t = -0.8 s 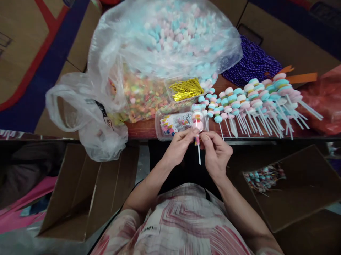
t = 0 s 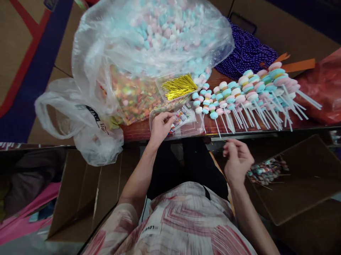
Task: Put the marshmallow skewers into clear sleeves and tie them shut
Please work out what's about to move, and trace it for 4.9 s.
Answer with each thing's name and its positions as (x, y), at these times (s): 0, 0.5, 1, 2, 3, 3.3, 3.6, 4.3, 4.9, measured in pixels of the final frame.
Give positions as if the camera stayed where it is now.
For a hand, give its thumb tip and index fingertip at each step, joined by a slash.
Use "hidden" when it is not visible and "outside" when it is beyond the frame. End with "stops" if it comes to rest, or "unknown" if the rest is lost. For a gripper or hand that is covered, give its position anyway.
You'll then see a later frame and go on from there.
clear printed plastic sleeve: (180, 118) (183, 129) (181, 128) (186, 129) (187, 128) (184, 129) (188, 127) (175, 120) (172, 119)
left hand: (176, 117)/(175, 119) (187, 125)/(185, 124) (183, 126)/(180, 132) (179, 122)/(174, 123) (180, 117)/(180, 122) (174, 115)/(172, 127) (179, 118)/(177, 124) (163, 108)/(166, 115) (160, 107)/(162, 115)
right hand: (231, 143)/(228, 141) (186, 132)/(188, 139) (192, 132)/(192, 140) (203, 127)/(207, 144) (193, 130)/(191, 141) (195, 131)/(188, 138) (200, 125)/(192, 132) (236, 108)/(232, 110) (224, 137)/(219, 137)

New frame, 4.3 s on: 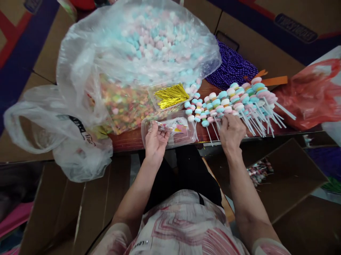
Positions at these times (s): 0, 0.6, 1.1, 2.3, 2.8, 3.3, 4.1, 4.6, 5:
clear printed plastic sleeve: (167, 129) (164, 128) (161, 129) (160, 125) (161, 123) (161, 125) (160, 119) (164, 122) (162, 123)
pastel marshmallow skewer: hidden (196, 136) (186, 136) (180, 135) (177, 136) (177, 136) (176, 135) (177, 135) (175, 133)
left hand: (154, 117)/(158, 124) (151, 116)/(154, 124) (155, 120)/(156, 128) (171, 122)/(169, 123) (170, 121)/(171, 123) (171, 121)/(171, 126) (177, 125)/(175, 129) (180, 127)/(181, 129) (177, 128)/(181, 131)
right hand: (224, 117)/(221, 118) (215, 145)/(211, 146) (204, 145)/(200, 148) (195, 150)/(193, 154) (187, 150)/(185, 156) (191, 150)/(188, 153) (187, 150)/(184, 154) (187, 149)/(186, 154) (186, 146)/(184, 151)

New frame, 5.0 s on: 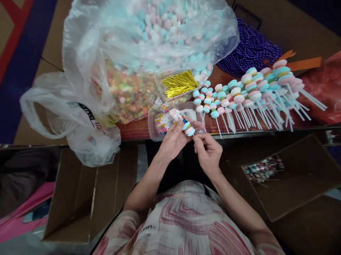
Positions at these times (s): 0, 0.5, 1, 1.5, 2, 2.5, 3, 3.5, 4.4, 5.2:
clear printed plastic sleeve: (170, 113) (168, 110) (164, 109) (166, 114) (168, 109) (171, 105) (165, 112) (166, 107) (165, 104) (158, 108)
pastel marshmallow skewer: (184, 123) (180, 123) (179, 125) (181, 124) (179, 123) (181, 118) (177, 121) (176, 120) (175, 118) (170, 121)
left hand: (185, 118)/(190, 121) (170, 108)/(176, 110) (170, 109)/(170, 113) (175, 110)/(174, 115) (180, 111)/(179, 116) (180, 111)/(186, 117) (174, 108)/(177, 114) (181, 113)/(182, 118) (178, 109)/(180, 114) (165, 103)/(168, 108)
right hand: (194, 137)/(192, 143) (191, 137)/(191, 142) (189, 138)/(190, 143) (195, 135)/(192, 139) (188, 136)/(188, 143) (190, 131)/(189, 138) (190, 132)/(190, 139) (186, 133)/(184, 142) (185, 132)/(182, 139) (181, 134)/(181, 139)

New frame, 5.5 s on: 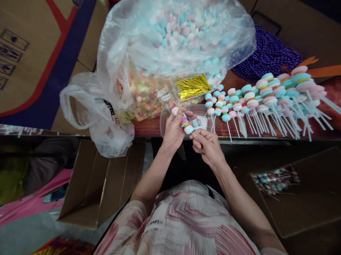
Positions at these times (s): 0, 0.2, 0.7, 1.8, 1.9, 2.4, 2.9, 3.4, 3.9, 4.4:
left hand: (181, 106)/(183, 111) (184, 109)/(186, 114) (183, 108)/(187, 113) (180, 110)/(184, 117) (178, 109)/(183, 116) (177, 109)/(181, 112) (174, 108)/(177, 112) (175, 111)/(180, 114) (177, 112)/(183, 114) (180, 112)/(182, 114)

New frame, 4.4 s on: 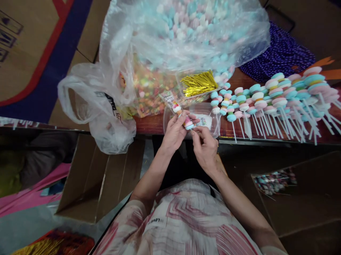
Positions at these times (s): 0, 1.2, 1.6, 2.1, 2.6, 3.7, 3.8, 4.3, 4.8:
clear printed plastic sleeve: (176, 108) (171, 108) (174, 107) (179, 104) (182, 103) (177, 106) (173, 106) (163, 98) (174, 99)
pastel marshmallow skewer: (184, 118) (179, 117) (179, 115) (180, 107) (183, 105) (177, 106) (173, 106) (163, 98) (174, 101)
left hand: (187, 110)/(189, 113) (173, 101)/(180, 106) (177, 104)/(184, 108) (193, 114)/(196, 119) (185, 113)/(184, 122) (190, 117)/(194, 123) (187, 117)/(191, 121) (170, 110)/(174, 113) (176, 108)/(173, 117)
right hand: (193, 132)/(190, 134) (191, 136)/(189, 143) (188, 133)/(187, 141) (191, 130)/(188, 137) (190, 130)/(186, 136) (189, 130)/(191, 141) (184, 130)/(187, 136) (188, 101)/(187, 108) (195, 83)/(193, 86)

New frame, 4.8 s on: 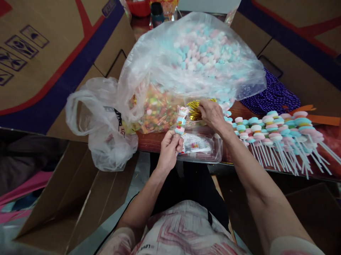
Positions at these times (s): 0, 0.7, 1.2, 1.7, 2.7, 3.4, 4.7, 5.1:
clear printed plastic sleeve: (181, 123) (192, 126) (209, 133) (216, 142) (210, 133) (230, 157) hidden hidden
pastel marshmallow skewer: (181, 125) (192, 128) (208, 134) (215, 143) (210, 135) (229, 159) hidden hidden
gold twist tie: hidden (192, 143) (198, 145) hidden hidden (226, 173) hidden hidden
clear printed plastic sleeve: hidden hidden hidden hidden hidden hidden (198, 151) (206, 153)
left hand: (182, 133)/(177, 139) (189, 137)/(184, 139) (205, 147)/(197, 148) (208, 153)/(202, 155) (210, 151)/(201, 153) (225, 165)/(220, 171) (202, 133)/(197, 132) (211, 152)/(204, 146)
right hand: (199, 108)/(197, 109) (197, 139)/(199, 138) (203, 148)/(202, 150) (207, 157)/(209, 161) (207, 156)/(200, 152) (236, 177)/(224, 174) (198, 163)/(203, 156) (213, 152)/(212, 158)

